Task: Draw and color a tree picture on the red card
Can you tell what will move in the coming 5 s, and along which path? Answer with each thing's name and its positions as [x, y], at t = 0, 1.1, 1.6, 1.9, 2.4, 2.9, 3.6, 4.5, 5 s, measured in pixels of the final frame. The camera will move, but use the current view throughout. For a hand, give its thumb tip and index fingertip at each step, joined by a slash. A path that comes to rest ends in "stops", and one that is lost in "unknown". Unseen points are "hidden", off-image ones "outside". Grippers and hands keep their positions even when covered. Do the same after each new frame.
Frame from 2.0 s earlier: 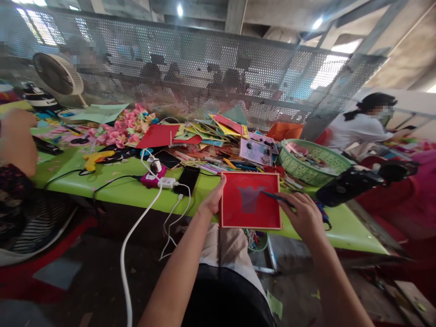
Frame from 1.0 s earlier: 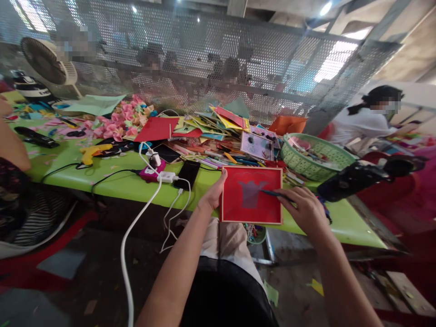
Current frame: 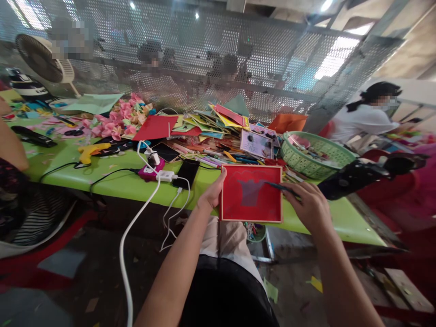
blue pen: [281, 188] [277, 194] [277, 194] [277, 195] [278, 191] [276, 194] stops
right hand: [283, 190]/[277, 186] [279, 195]/[273, 191] [279, 194]/[273, 190] [279, 194]/[273, 190] [280, 193]/[273, 189] [278, 195]/[271, 192] stops

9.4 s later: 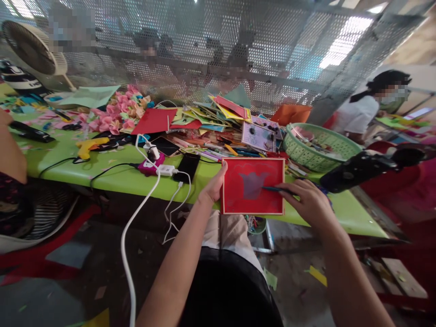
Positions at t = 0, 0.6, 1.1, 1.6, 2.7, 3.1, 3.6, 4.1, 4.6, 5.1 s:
blue pen: [279, 189] [280, 193] [279, 191] [277, 197] [277, 195] [278, 197] stops

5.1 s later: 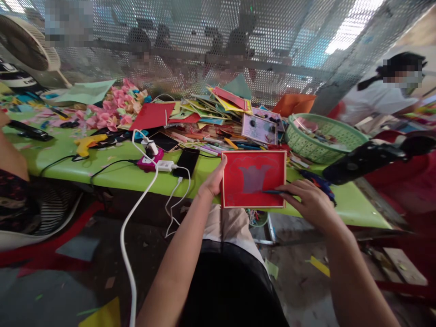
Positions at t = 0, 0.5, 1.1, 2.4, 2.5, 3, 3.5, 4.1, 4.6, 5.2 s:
blue pen: [279, 192] [278, 192] [276, 192] [276, 190] [276, 190] [277, 193] [277, 191] [278, 191] [275, 189] [297, 175]
right hand: [280, 191]/[274, 190] [280, 191]/[273, 190] [278, 192]/[270, 191] [278, 192]/[270, 189] [278, 192]/[271, 189] [281, 193]/[274, 191] [279, 193]/[272, 190] [281, 193]/[275, 191] [279, 190]/[271, 187] [298, 177]/[293, 178]

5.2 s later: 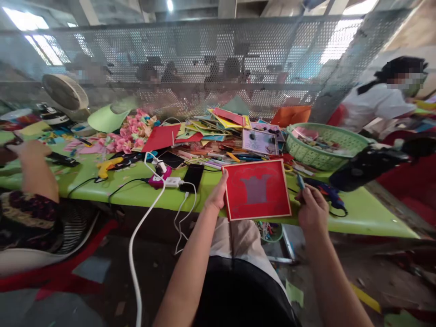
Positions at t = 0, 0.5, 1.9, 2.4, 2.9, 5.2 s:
red card with pale border: [257, 190] [252, 187] [258, 178] [257, 179] [256, 180] [260, 187]
blue pen: [302, 183] [295, 185] [295, 186] [293, 187] [292, 187] [297, 190]
left hand: [226, 168]/[242, 173] [216, 166]/[232, 168] [229, 168]/[239, 172] [229, 168]/[239, 173] [228, 167]/[239, 173] [230, 173]/[233, 171]
right hand: [303, 186]/[299, 187] [293, 185]/[289, 186] [283, 188]/[284, 187] [282, 188]/[285, 191] [281, 188]/[282, 190] [297, 189]/[295, 192]

